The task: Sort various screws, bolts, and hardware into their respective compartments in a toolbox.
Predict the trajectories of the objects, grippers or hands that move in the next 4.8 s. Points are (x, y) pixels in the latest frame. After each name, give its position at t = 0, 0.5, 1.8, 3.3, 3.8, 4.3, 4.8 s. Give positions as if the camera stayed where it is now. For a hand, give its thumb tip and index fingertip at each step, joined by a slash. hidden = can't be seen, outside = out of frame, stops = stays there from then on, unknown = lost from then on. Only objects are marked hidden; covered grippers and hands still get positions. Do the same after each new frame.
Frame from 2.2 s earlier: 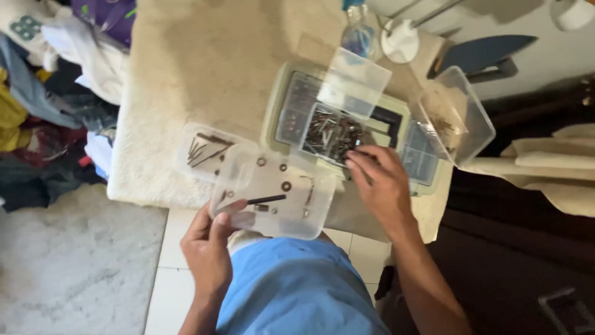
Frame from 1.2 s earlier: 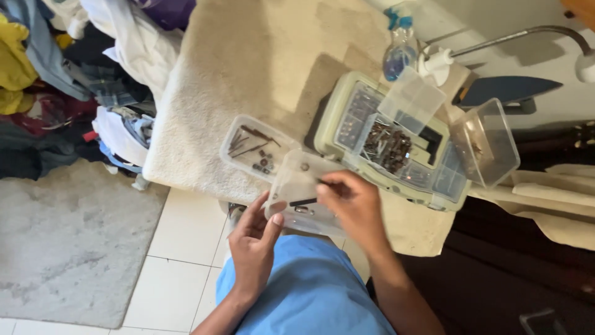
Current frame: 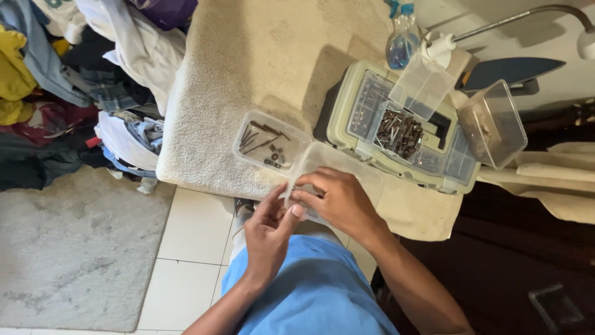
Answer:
shallow clear plastic container: (335, 183) (322, 182) (318, 179) (234, 107) (211, 97) (215, 104) (220, 108)
short black metal rod: (313, 197) (316, 192) (301, 190) (246, 124) (222, 87) (227, 90) (231, 94)
rusty brown washer: hidden (333, 180) hidden (247, 110) (222, 97) (228, 105) (232, 109)
handful of small nuts and washers: hidden (361, 184) (298, 197) (296, 116) (290, 131) (305, 137) hidden
left hand: (297, 209)/(286, 183) (288, 203)/(278, 179) (278, 198)/(268, 174) (190, 131)/(192, 118) (169, 121)/(168, 110) (174, 126)/(174, 116) (179, 130)/(178, 118)
right hand: (298, 193)/(301, 184) (365, 176)/(350, 176) (303, 204)/(305, 186) (303, 114)/(299, 112) (288, 135)/(295, 134) (299, 137)/(298, 129) (296, 138)/(294, 129)

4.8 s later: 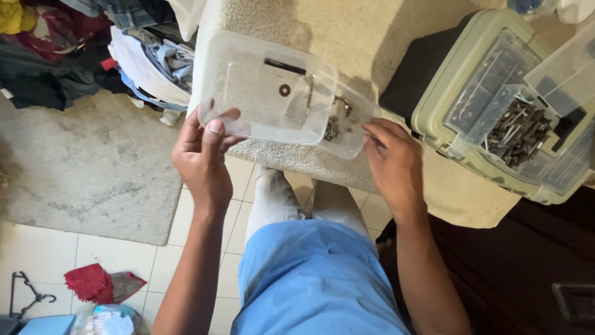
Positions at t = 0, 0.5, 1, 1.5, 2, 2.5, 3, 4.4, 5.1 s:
shallow clear plastic container: (268, 88) (287, 102) (270, 88) (284, 95) (298, 117) (275, 103) (286, 113) (304, 19) (341, 29)
short black metal rod: (284, 66) (301, 82) (370, 118) (377, 159) (356, 143) (338, 129) stops
rusty brown washer: (284, 90) (299, 104) (284, 87) (301, 96) (313, 127) (350, 137) hidden hidden hidden
left hand: (214, 122)/(211, 99) (237, 134)/(227, 107) (213, 121)/(211, 100) (229, 125)/(225, 102) (249, 141)/(240, 113) (220, 135)/(215, 111) (234, 142)/(225, 115) (256, 43)/(267, 51) (276, 58)/(256, 39)
right hand: (365, 136)/(364, 122) (305, 105)/(308, 81) (363, 133)/(369, 129) (359, 144)/(366, 134) (312, 133)/(312, 120) (350, 140)/(358, 136) (379, 131)/(368, 126) (448, 158)/(453, 153) (535, 136)/(533, 109)

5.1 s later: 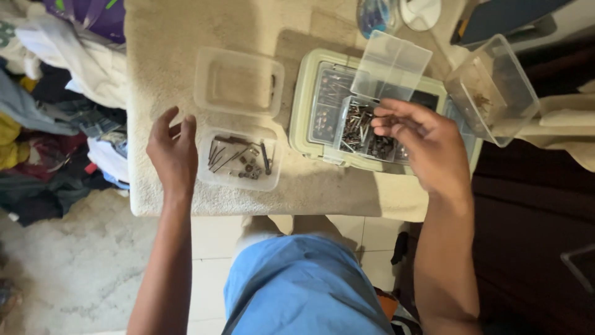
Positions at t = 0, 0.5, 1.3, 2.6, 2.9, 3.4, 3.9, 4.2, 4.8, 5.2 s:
small clear compartment box of screws: (370, 130) (370, 130) (376, 137) (383, 135) (377, 138) (398, 126) (393, 123) (387, 124) (394, 129) (394, 127)
left hand: (189, 118)/(174, 108) (229, 152)/(224, 139) (365, 141)/(368, 110) (411, 98)/(404, 84) (399, 107)/(392, 96) (384, 152)/(388, 128) (380, 151)/(389, 129) (376, 151)/(384, 128) (421, 87)/(407, 72) (415, 95)/(407, 82)
right hand: (389, 126)/(381, 105) (400, 132)/(399, 114) (402, 155)/(407, 137) (400, 143)/(408, 133) (338, 190)/(336, 174) (351, 198)/(349, 190) (403, 154)/(410, 146) (405, 156)/(411, 149) (416, 121)/(419, 111) (390, 159)/(386, 149)

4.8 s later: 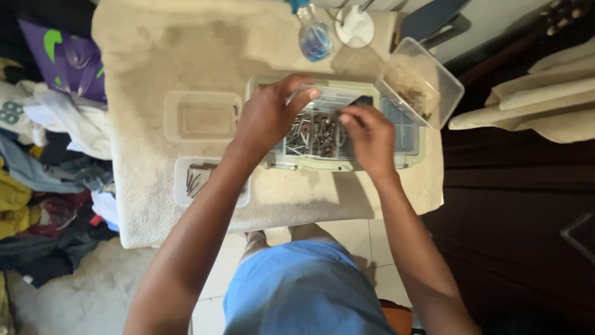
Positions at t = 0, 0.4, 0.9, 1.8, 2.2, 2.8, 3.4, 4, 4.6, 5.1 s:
deep clear container of rusty screws: (419, 85) (419, 85) (419, 85) (419, 85) (419, 85) (419, 85) (422, 81) (265, 71) (164, 56) (171, 67)
small clear compartment box of screws: (311, 132) (307, 130) (316, 131) (313, 124) (318, 129) (324, 149) (311, 154) (194, 234) (154, 256) (156, 247)
left hand: (316, 93)/(309, 83) (312, 101)/(309, 91) (303, 151)/(307, 129) (297, 138)/(290, 108) (311, 145)/(299, 120) (326, 162)/(312, 135) (307, 170)/(296, 141) (194, 250)/(181, 220) (156, 272)/(148, 237) (157, 264)/(149, 228)
right hand: (342, 122)/(342, 113) (325, 160)/(320, 152) (239, 188)/(239, 183) (334, 144)/(340, 130) (340, 147)/(345, 132) (346, 164)/(343, 139) (458, 112)/(454, 117) (310, 102)/(308, 89) (202, 66)/(202, 62) (231, 103)/(233, 98)

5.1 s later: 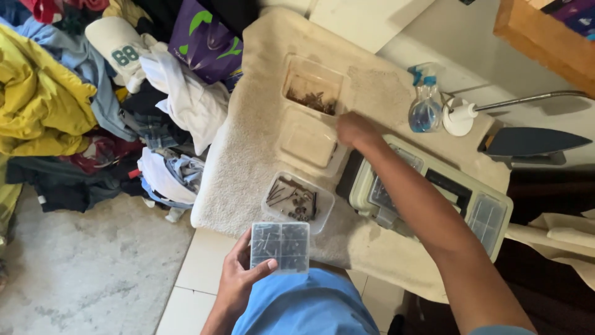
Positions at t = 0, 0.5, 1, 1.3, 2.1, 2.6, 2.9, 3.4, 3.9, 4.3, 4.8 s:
shallow clear plastic container: (311, 142) (323, 88) (317, 88) (309, 108) (307, 143) (307, 143) hidden hidden hidden hidden hidden
small clear container of hex keys and nuts: (297, 201) (297, 201) (297, 201) (297, 201) (301, 194) (303, 192) (302, 138) (299, 143) stops
deep clear container of rusty screws: (315, 87) (315, 87) (316, 90) (309, 109) (303, 145) stops
small clear compartment box of screws: (280, 248) (279, 242) (280, 242) (280, 242) (274, 252) (269, 257) (279, 240) (304, 197) (304, 206) stops
toolbox with pale green lid: (430, 197) (430, 197) (430, 197) (430, 197) (430, 197) (430, 197) (430, 197) (430, 197) (430, 197) (434, 197) (451, 198)
left hand: (276, 263)/(264, 223) (277, 258)/(262, 219) (279, 256)/(266, 219) (278, 257)/(266, 220) (273, 270)/(261, 232) (266, 279)/(255, 236) (276, 260)/(264, 221) (309, 213)/(301, 186) (378, 216)/(363, 193) (382, 213)/(379, 217) (410, 221)/(399, 229)
right hand: (345, 137)/(347, 134) (356, 83)/(356, 78) (312, 115)/(313, 65) (327, 139)/(304, 85) (301, 231)/(299, 177) (312, 231)/(307, 170) (318, 171)/(300, 120) (312, 205)/(316, 171) (485, 266)/(473, 257) (481, 260)/(467, 254) (488, 269)/(478, 264)

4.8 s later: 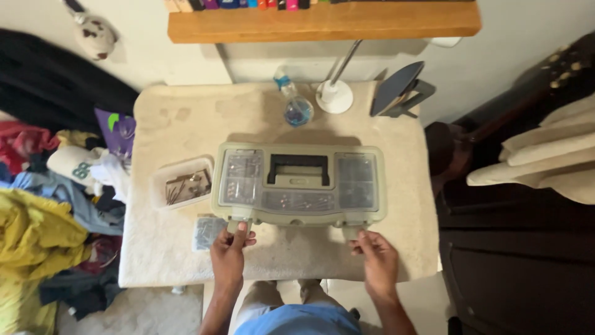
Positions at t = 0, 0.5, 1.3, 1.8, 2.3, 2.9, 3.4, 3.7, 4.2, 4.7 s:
small clear compartment box of screws: (210, 233) (210, 233) (210, 233) (210, 233) (210, 233) (210, 233) (210, 246) (216, 251) (226, 263) (309, 208)
toolbox with pale green lid: (299, 183) (304, 194) (302, 183) (295, 195) (293, 186) (316, 184) (319, 190) (311, 186) (281, 194) (281, 194)
left hand: (241, 223)/(247, 234) (235, 193)/(235, 211) (223, 188)/(227, 195) (209, 162)/(221, 170) (200, 227)/(192, 219) (192, 241)/(182, 227) (202, 243)/(179, 242) (203, 248)/(192, 246) (206, 269)/(201, 257) (205, 174)/(206, 168)
right hand: (363, 235)/(358, 234) (374, 200)/(370, 199) (368, 190)/(367, 191) (383, 172)/(377, 171) (378, 98)/(372, 106) (370, 73)/(369, 79) (360, 87)/(359, 94) (351, 90)/(351, 97) (288, 260)/(283, 247) (314, 196)/(316, 200)

